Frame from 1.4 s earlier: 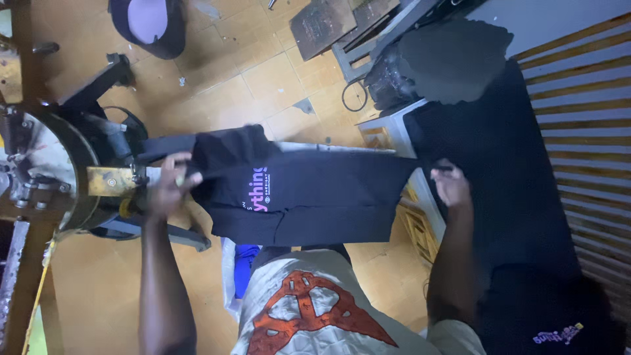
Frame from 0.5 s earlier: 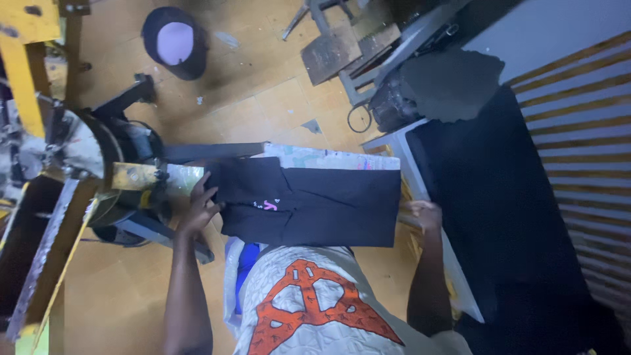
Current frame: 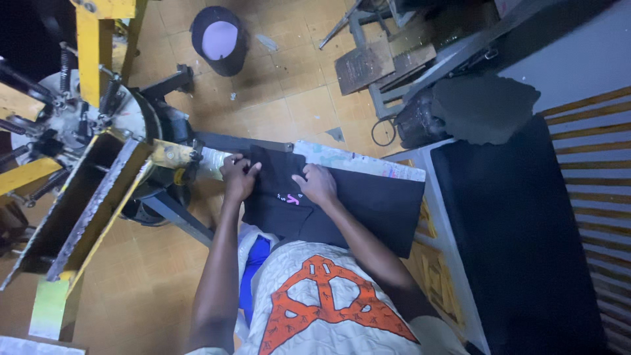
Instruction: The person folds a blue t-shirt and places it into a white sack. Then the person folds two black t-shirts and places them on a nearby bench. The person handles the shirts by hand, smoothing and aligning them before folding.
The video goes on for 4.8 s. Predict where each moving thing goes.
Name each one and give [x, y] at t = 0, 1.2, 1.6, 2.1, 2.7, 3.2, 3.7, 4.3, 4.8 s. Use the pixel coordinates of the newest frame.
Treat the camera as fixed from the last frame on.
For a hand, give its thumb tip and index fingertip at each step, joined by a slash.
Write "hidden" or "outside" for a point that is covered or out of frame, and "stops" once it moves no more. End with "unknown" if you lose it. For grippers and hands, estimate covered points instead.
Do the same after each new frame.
black printed t-shirt: [325, 205] [332, 205] [338, 206] [351, 207] [331, 194] [324, 196] stops
left hand: [259, 166]/[251, 167] [293, 169]/[282, 155] [295, 168]/[286, 160] [296, 168]/[294, 163] [322, 186]/[320, 187] [327, 197]/[331, 194] [350, 207]/[346, 183] [348, 206]/[344, 180] [350, 204]/[344, 177]
right hand: [295, 178]/[305, 173] [434, 202]/[433, 203] [426, 212]/[417, 206] [458, 223]/[468, 225] [355, 199]/[364, 176] [331, 203]/[338, 184] [342, 214]/[351, 194] [340, 188]/[349, 167] [390, 186]/[406, 179]

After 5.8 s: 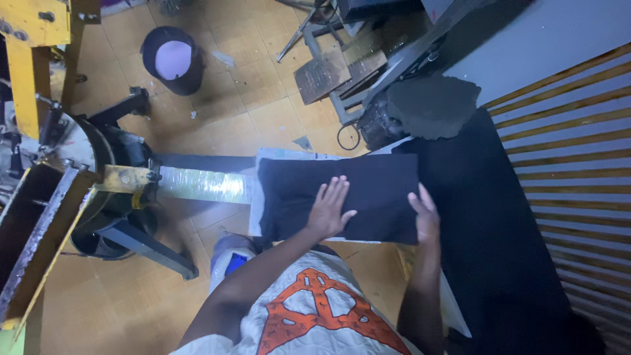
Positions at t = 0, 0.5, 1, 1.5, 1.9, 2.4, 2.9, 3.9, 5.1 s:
black printed t-shirt: [338, 197] [318, 195] [311, 198] [308, 197] [310, 195] [311, 195] [311, 199] [316, 192] [395, 237]
left hand: [355, 213]/[347, 184] [325, 198]/[331, 185] [282, 194]/[285, 187] [283, 193]/[283, 185] [312, 199]/[300, 174] [307, 198]/[300, 173] [311, 195]/[298, 173] [283, 217]/[269, 222] [339, 230]/[344, 208]
right hand: [407, 194]/[416, 182] [340, 195]/[349, 171] [282, 205]/[288, 179] [292, 212]/[289, 188] [309, 211]/[316, 185] [297, 189]/[303, 167] [332, 166]/[347, 149] [321, 212]/[330, 188] [421, 229]/[428, 223]

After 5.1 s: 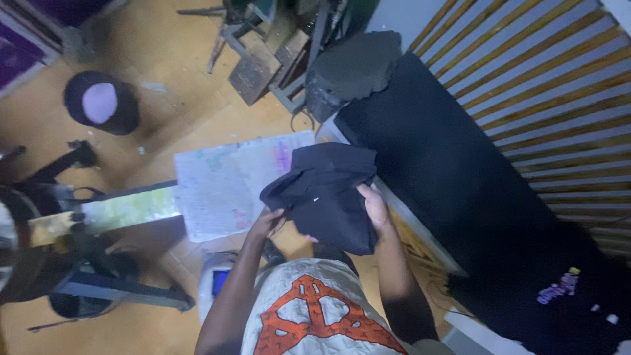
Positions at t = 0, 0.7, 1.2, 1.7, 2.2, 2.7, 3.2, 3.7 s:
black printed t-shirt: [323, 197] [382, 196] [386, 169] [380, 125] [378, 124] [373, 136] [366, 126] [366, 126]
left hand: [282, 210]/[284, 188] [356, 169]/[351, 169] [380, 138]/[369, 129] [372, 95]/[369, 91] [368, 95]/[376, 78] [359, 114]/[355, 102] [364, 151]/[363, 152] [381, 207]/[383, 214]
right hand: [352, 182]/[363, 175] [414, 185]/[411, 179] [418, 158]/[425, 161] [406, 126]/[413, 133] [397, 133]/[404, 137] [390, 145]/[397, 147] [374, 172]/[372, 169] [387, 203]/[387, 202]

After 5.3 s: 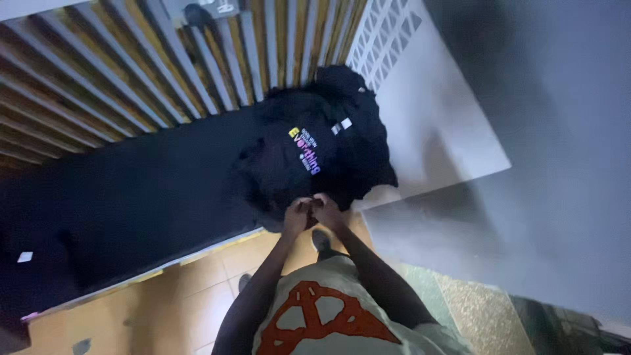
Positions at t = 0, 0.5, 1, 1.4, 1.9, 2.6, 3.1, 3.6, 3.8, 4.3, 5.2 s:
black printed t-shirt: [296, 158] [296, 158] [305, 159] [304, 162] [307, 160] [306, 161] [317, 163] [304, 168] [296, 188] [236, 299] outside
left hand: [310, 203]/[313, 201] [312, 190]/[318, 192] [341, 189]/[336, 188] [360, 195]/[363, 188] [341, 164]/[327, 162] [359, 175]/[353, 168] [312, 170]/[313, 167] [305, 172]/[306, 162] [298, 213]/[302, 201] outside outside
right hand: [313, 205]/[315, 196] [334, 175]/[337, 173] [343, 197]/[337, 186] [368, 163]/[370, 162] [377, 164]/[378, 154] [347, 142]/[354, 148] [361, 134]/[365, 141] [319, 174]/[319, 138] [297, 167]/[284, 137] [246, 223]/[238, 216] [127, 344]/outside

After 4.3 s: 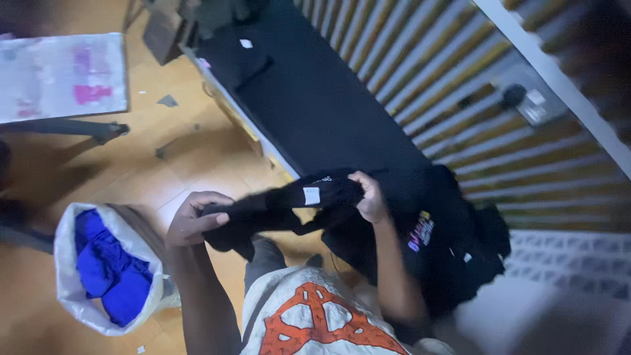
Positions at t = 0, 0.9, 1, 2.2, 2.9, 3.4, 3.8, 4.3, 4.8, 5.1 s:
black printed t-shirt: [286, 209] [138, 153] [134, 143] outside outside outside [17, 74] [23, 76] outside outside
left hand: [226, 223]/[233, 215] [54, 177]/[54, 167] [58, 166]/[70, 163] outside outside outside outside outside outside outside
right hand: [345, 192]/[349, 183] [224, 137]/[212, 132] [212, 134]/[205, 131] outside outside outside [111, 77]/[120, 77] [152, 95]/[148, 93] [147, 35]/[152, 27] outside

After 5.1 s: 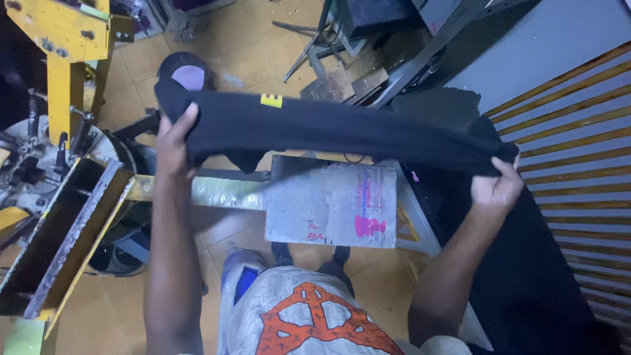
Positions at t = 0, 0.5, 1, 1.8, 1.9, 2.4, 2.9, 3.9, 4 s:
black printed t-shirt: [330, 128] [310, 210] [310, 212] [305, 200] [308, 196] [312, 194] [316, 202] [303, 210] [303, 209]
left hand: [196, 112]/[190, 100] [226, 239]/[219, 229] [244, 278]/[243, 262] [222, 232]/[219, 219] [222, 188]/[219, 191] [224, 205]/[216, 207] [205, 212]/[207, 221] [215, 216]/[214, 220] [222, 214]/[218, 219]
right hand: [490, 165]/[515, 147] [413, 250]/[416, 236] [404, 264]/[408, 253] [423, 225]/[430, 222] [418, 207]/[425, 207] [410, 222]/[410, 222] [432, 218]/[429, 224] [398, 225]/[391, 221] [366, 225]/[357, 220]

